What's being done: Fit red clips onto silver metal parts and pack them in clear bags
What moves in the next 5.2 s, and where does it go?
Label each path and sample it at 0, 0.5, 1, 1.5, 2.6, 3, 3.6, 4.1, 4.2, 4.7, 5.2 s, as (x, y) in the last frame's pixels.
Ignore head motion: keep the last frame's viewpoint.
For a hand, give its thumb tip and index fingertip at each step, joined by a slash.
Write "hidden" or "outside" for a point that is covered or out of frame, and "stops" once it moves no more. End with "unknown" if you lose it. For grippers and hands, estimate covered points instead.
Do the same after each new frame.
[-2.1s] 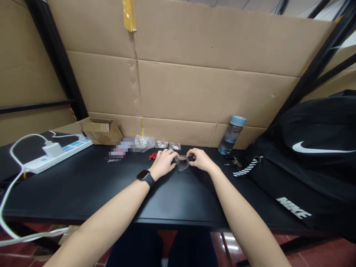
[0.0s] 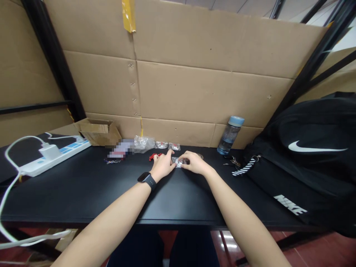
clear bag of silver parts: (178, 162) (186, 149) stops
silver metal disc: hidden hidden (198, 156) (198, 156) (198, 156) (199, 158) (183, 150) (176, 152) (175, 153) (176, 150) (177, 159)
left hand: (175, 164)/(175, 155) (155, 148)/(157, 145) (161, 156)/(161, 155) (161, 153)/(161, 154) (174, 155)/(173, 153) (172, 153)/(173, 154) (173, 152)/(173, 153) (173, 154)/(174, 154) (173, 154)/(174, 154) (174, 153)/(174, 153) (176, 154)/(177, 153)
right hand: (182, 166)/(179, 162) (187, 154)/(185, 152) (197, 160)/(196, 154) (198, 159)/(196, 153) (197, 160)/(196, 153) (198, 161)/(196, 156) (185, 158)/(184, 147) (175, 159)/(176, 150) (175, 160)/(175, 151) (177, 153)/(176, 157) (181, 155)/(180, 158)

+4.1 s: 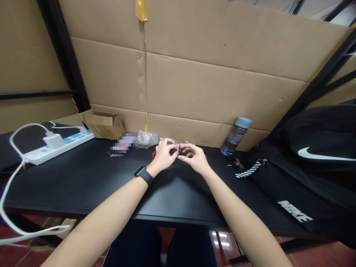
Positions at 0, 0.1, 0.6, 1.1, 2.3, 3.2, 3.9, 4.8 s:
silver metal disc: (180, 150) (180, 150) (181, 148) (181, 157) (183, 168) stops
small red clip: (178, 149) (178, 149) (180, 151) hidden (183, 165) stops
silver metal disc: hidden hidden hidden hidden (202, 156) (200, 152) (183, 148) (180, 149)
left hand: (178, 151)/(178, 151) (177, 151)/(178, 151) (178, 151)/(178, 150) (180, 151)/(182, 151) (144, 135)/(144, 136) (164, 153)/(164, 154) (178, 149)/(178, 149) (178, 150)/(179, 151)
right hand: (179, 157)/(180, 147) (179, 157)/(180, 148) (182, 151)/(181, 154) (185, 153)/(184, 156) (203, 161)/(199, 156) (200, 158)/(197, 152) (183, 154)/(185, 143) (179, 157)/(181, 145)

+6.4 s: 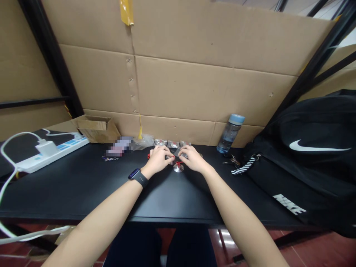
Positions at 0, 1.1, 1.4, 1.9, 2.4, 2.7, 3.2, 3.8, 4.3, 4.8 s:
silver metal disc: (179, 168) (179, 168) (179, 168) (179, 168) (177, 168) (176, 151) (176, 149) (194, 144) (187, 157) (187, 162)
small red clip: (179, 165) (179, 165) (179, 165) (179, 165) (179, 165) (179, 151) (185, 147) (192, 143) (190, 155) (188, 160)
silver metal disc: (172, 160) (168, 166) (168, 166) (168, 166) (166, 167) (172, 151) (175, 149) hidden hidden hidden
small red clip: hidden (168, 164) (168, 164) (168, 161) (166, 163) (170, 150) (172, 146) hidden hidden hidden
left hand: (174, 158)/(174, 159) (148, 148)/(153, 149) (152, 151)/(154, 151) (171, 165)/(172, 163) (166, 162)/(167, 165) (169, 150)/(169, 148) (173, 147)/(170, 146) (177, 165)/(179, 164) (179, 164)/(180, 165) (181, 170)/(185, 168)
right hand: (180, 157)/(178, 157) (186, 154)/(182, 151) (184, 158)/(182, 154) (183, 157)/(180, 154) (181, 166)/(180, 169) (179, 152)/(178, 153) (178, 149)/(178, 144) (188, 147)/(190, 139) (189, 163)/(187, 159) (190, 167)/(189, 164)

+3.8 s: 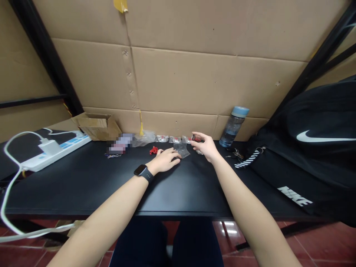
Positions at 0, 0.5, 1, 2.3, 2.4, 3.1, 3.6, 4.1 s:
silver metal disc: (196, 139) (190, 152) (190, 156) hidden hidden hidden hidden hidden
small red clip: (194, 137) (193, 150) (191, 154) hidden hidden hidden hidden hidden
left hand: (180, 159)/(182, 159) (181, 159)/(183, 160) (184, 165)/(188, 163) (182, 166)/(186, 165) (180, 167)/(184, 165) (174, 153)/(175, 154) (172, 153)/(174, 144) (176, 158)/(176, 155)
right hand: (190, 142)/(192, 133) (192, 158)/(189, 154) (193, 162)/(192, 158) (183, 153)/(185, 150) (184, 152)/(184, 149) (186, 152)/(186, 154) (187, 150)/(188, 154) (184, 156)/(178, 152)

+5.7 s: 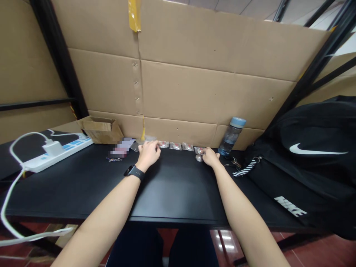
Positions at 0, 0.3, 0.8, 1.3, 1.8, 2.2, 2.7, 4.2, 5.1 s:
silver metal disc: (199, 158) (198, 157) (199, 156) (199, 156) (194, 154) (181, 155) (176, 154) stops
small red clip: hidden hidden hidden hidden (167, 156) (173, 159) (174, 158) (176, 153) (177, 155)
left hand: (157, 149)/(161, 147) (156, 156)/(159, 153) (157, 157)/(157, 150) (156, 157)/(159, 151) (170, 156)/(171, 149) (175, 163)/(171, 159) (175, 157)/(175, 158) (176, 153)/(176, 153) (177, 155)/(177, 156)
right hand: (204, 155)/(200, 154) (198, 152)/(198, 149) (198, 160)/(196, 154) (198, 158)/(197, 149) (192, 159)/(190, 149) (181, 162)/(180, 151) (178, 162)/(178, 151) (179, 157)/(180, 155) (181, 156)/(180, 157)

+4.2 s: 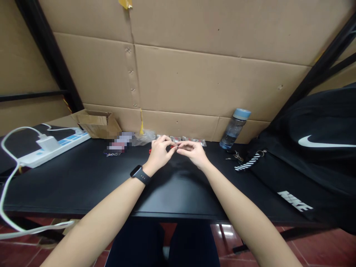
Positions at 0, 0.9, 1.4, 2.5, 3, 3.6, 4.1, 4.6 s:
silver metal disc: (177, 145) (178, 146) (179, 146) (178, 149) (177, 154) (177, 160) (179, 164) (178, 165)
small red clip: (176, 148) (177, 149) (178, 149) (179, 149) (181, 153) (181, 158) (181, 162) (181, 163)
left hand: (175, 147)/(176, 147) (177, 149)/(177, 150) (178, 148)/(177, 149) (179, 157)/(182, 142) (180, 160)/(181, 152) (179, 165)/(179, 158) (180, 167)/(181, 160) (152, 150)/(155, 145)
right hand: (179, 152)/(180, 149) (181, 150)/(180, 151) (181, 149)/(181, 151) (181, 151)/(182, 154) (182, 154)/(182, 156) (185, 155)/(185, 157) (183, 156)/(184, 158) (200, 157)/(196, 150)

